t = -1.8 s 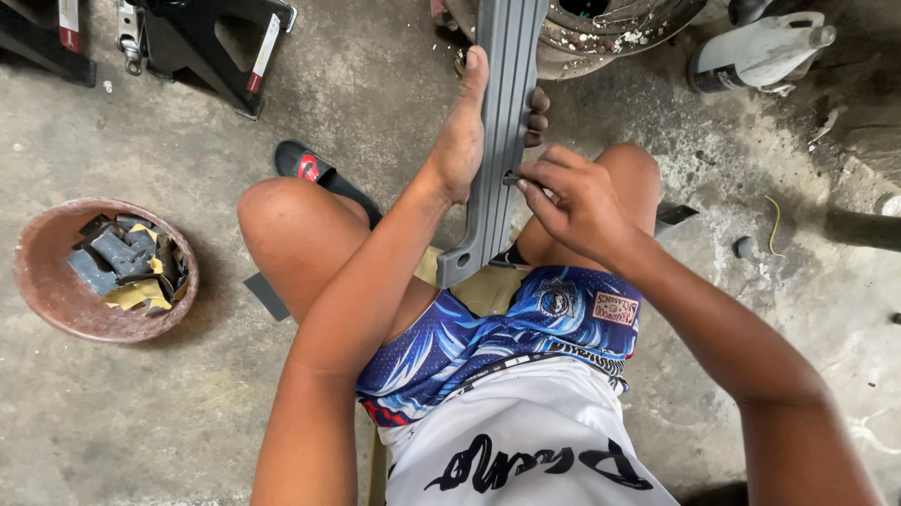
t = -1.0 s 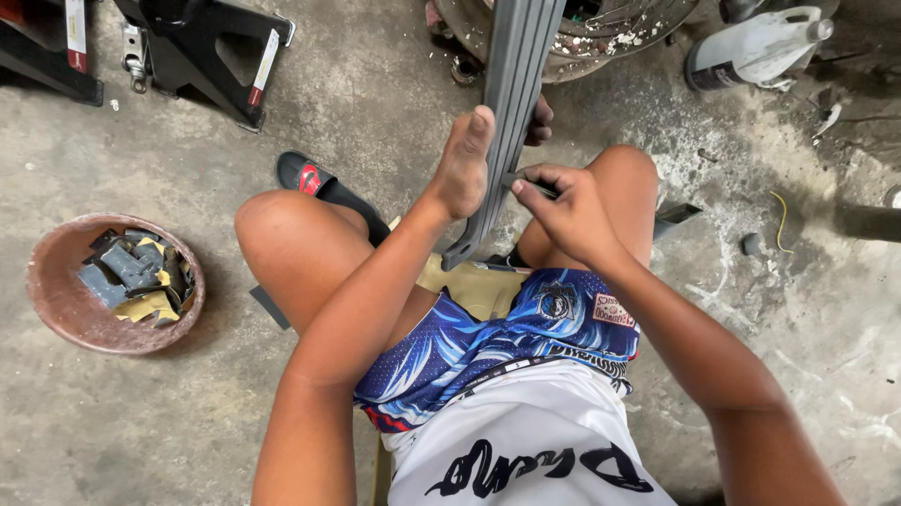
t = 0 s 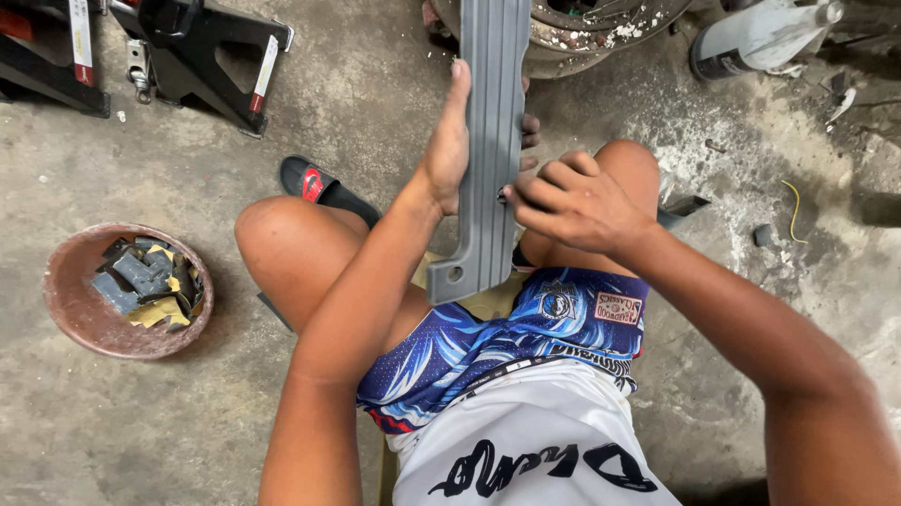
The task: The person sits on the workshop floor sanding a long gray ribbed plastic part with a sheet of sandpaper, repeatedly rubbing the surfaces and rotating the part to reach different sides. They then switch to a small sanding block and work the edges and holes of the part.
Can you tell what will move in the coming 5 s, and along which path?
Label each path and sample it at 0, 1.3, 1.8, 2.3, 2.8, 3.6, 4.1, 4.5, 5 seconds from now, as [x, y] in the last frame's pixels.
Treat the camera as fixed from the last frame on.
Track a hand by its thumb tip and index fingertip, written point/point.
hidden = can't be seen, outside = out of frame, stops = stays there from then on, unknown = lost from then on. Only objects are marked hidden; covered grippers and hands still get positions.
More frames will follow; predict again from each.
long gray ribbed plastic cover: [494, 119] [461, 127] [476, 143] [501, 156] [494, 140] [436, 98] [489, 93] [489, 95] [434, 110]
small folded dark sandpaper: [505, 198] [558, 174] [547, 189] [490, 221] [497, 215] [572, 182] [535, 185] [499, 180] [616, 178]
left hand: [448, 68]/[525, 88] [407, 49]/[507, 55] [437, 67]/[525, 100] [470, 86]/[541, 115] [461, 82]/[525, 108] [366, 100]/[479, 36] [455, 151]/[526, 111] [455, 132]/[525, 105] [339, 97]/[467, 52]
right hand: [537, 209]/[513, 199] [553, 186]/[555, 162] [546, 196]/[551, 184] [515, 245]/[496, 226] [534, 226]/[502, 201] [548, 179]/[553, 172] [503, 186]/[504, 183] [502, 195]/[496, 177] [640, 168]/[628, 161]

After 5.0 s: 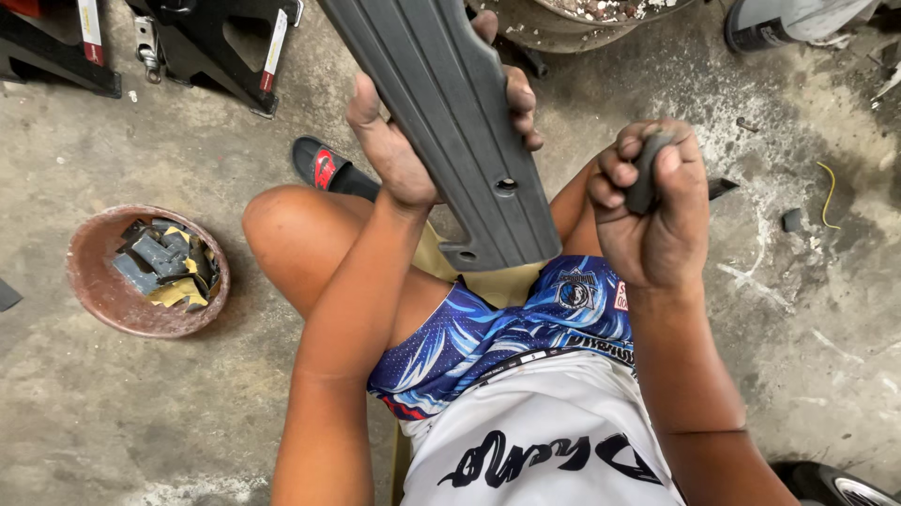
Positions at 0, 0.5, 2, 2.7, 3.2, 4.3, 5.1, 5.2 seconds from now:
long gray ribbed plastic cover: [450, 98] [471, 103] [393, 65] [409, 52] [482, 58] [491, 82] [488, 96] [495, 93]
small folded dark sandpaper: [645, 171] [515, 184] [583, 154] [490, 179] [525, 182] hidden [491, 174] [495, 175]
left hand: [349, 86]/[486, 33] [386, 70]/[514, 35] [417, 95]/[492, 61] [423, 75]/[493, 53] [500, 121]/[515, 58] [458, 49]/[501, 27] [464, 44]/[506, 73] [470, 48]/[509, 64]
right hand: [673, 161]/[659, 152] [532, 200]/[529, 184] [561, 145]/[570, 134] [531, 188]/[497, 173] [501, 183]/[498, 177] [527, 191]/[494, 181] [510, 196]/[493, 182] [533, 193]/[502, 181]

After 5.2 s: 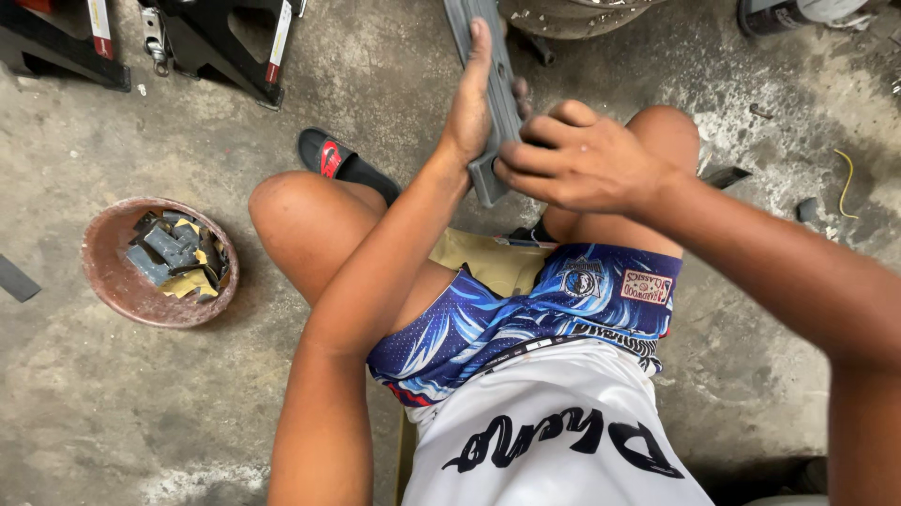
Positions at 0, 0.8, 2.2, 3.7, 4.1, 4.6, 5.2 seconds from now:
long gray ribbed plastic cover: [497, 77] [461, 26] [454, 66] [458, 69] [461, 74] [468, 78] [483, 75]
small folded dark sandpaper: [497, 160] [520, 166] [552, 170] [557, 165] [563, 166] [574, 165] [562, 202]
left hand: [471, 30]/[512, 48] [468, 44]/[508, 51] [388, 36]/[482, 29] [399, 40]/[482, 35] [397, 35]/[485, 39] [403, 28]/[491, 17] [412, 22]/[510, 19]
right hand: [535, 178]/[504, 166] [498, 177]/[495, 165] [524, 172]/[528, 161] [562, 156]/[557, 152] [571, 157]/[568, 151] [584, 158]/[582, 150] [579, 195]/[577, 182]

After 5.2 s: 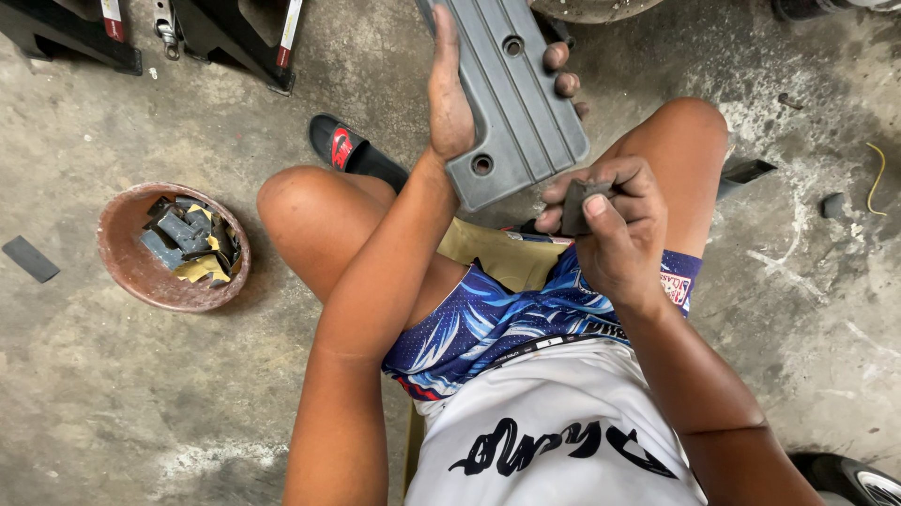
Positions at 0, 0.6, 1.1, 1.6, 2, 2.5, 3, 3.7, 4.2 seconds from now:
long gray ribbed plastic cover: [501, 70] [504, 74] [504, 74] [510, 74] [514, 73] [527, 81] [529, 78] [489, 75] [487, 73]
small folded dark sandpaper: [580, 205] [606, 184] [595, 175] [534, 174] [536, 174] [527, 175] [560, 154] [502, 195] [496, 156]
left hand: [428, 14]/[533, 12] [424, 16]/[534, 27] [425, 22]/[545, 43] [452, 39]/[553, 51] [464, 40]/[551, 53] [494, 46]/[559, 68] [481, 43]/[560, 63] [433, 36]/[509, 37] [441, 30]/[498, 36]
right hand: [598, 199]/[596, 184] [610, 203]/[593, 169] [602, 177]/[622, 159] [510, 204]/[515, 170] [527, 184]/[520, 156] [522, 188]/[517, 166] [540, 165]/[542, 132] [522, 217]/[503, 200] [512, 193]/[494, 166]

